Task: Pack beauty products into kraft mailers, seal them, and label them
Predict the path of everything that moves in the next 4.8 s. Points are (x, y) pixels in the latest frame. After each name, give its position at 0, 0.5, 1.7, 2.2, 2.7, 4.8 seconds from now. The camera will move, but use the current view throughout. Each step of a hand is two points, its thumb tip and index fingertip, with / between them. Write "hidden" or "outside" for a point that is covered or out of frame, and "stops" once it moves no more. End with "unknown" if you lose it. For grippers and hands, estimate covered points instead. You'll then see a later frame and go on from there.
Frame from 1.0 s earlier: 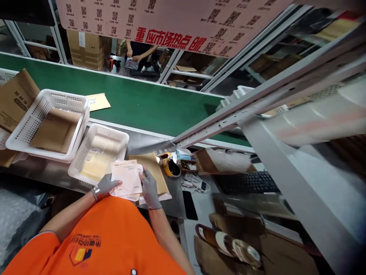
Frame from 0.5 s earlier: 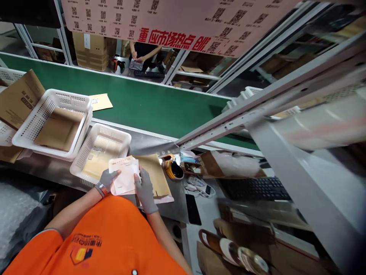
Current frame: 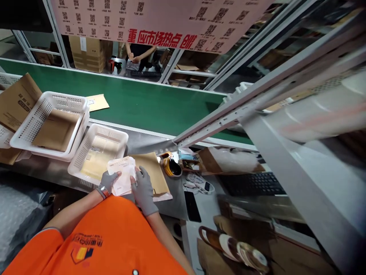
stack of pale pink sachets: (122, 176) (127, 179) (128, 177) (139, 174) (139, 177) (147, 175)
right hand: (132, 176)/(133, 169) (138, 175)/(140, 180) (137, 173)/(137, 173) (147, 174)/(147, 175) (146, 175)/(145, 174) (140, 172)/(147, 164)

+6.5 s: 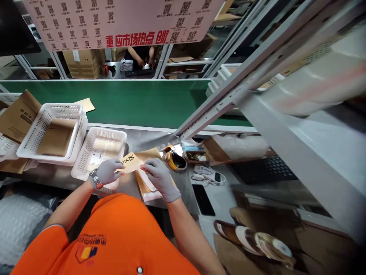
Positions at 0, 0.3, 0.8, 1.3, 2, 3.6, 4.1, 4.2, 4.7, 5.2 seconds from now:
stack of pale pink sachets: (150, 179) (150, 179) (150, 179) (153, 171) (148, 168) (159, 193) (147, 198) (144, 200) hidden hidden
small kraft mailer printed 'beauty': (131, 163) (133, 163) (135, 174) (132, 162) (135, 159) (141, 174) (144, 173) (141, 175) (138, 185) (145, 184)
left hand: (122, 172)/(123, 171) (129, 175)/(128, 175) (139, 178)/(127, 180) (131, 166)/(127, 171) (135, 166)/(134, 168) (152, 187)/(151, 191) unknown
right hand: (143, 167)/(140, 168) (146, 168)/(143, 170) (143, 174)/(145, 168) (146, 181)/(160, 168) (144, 182)/(154, 162) (155, 196)/(161, 182) (145, 191)/(158, 180) (146, 193)/(152, 184) (153, 198)/(151, 198) (162, 189)/(157, 190)

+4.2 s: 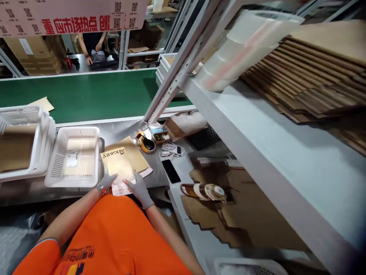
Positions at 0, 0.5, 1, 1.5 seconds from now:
small kraft mailer printed 'beauty': (118, 166) (116, 176) (121, 173) (122, 177)
right hand: (124, 181)/(129, 171) (129, 184)/(128, 184) (135, 173)/(131, 176) (127, 174)/(124, 170)

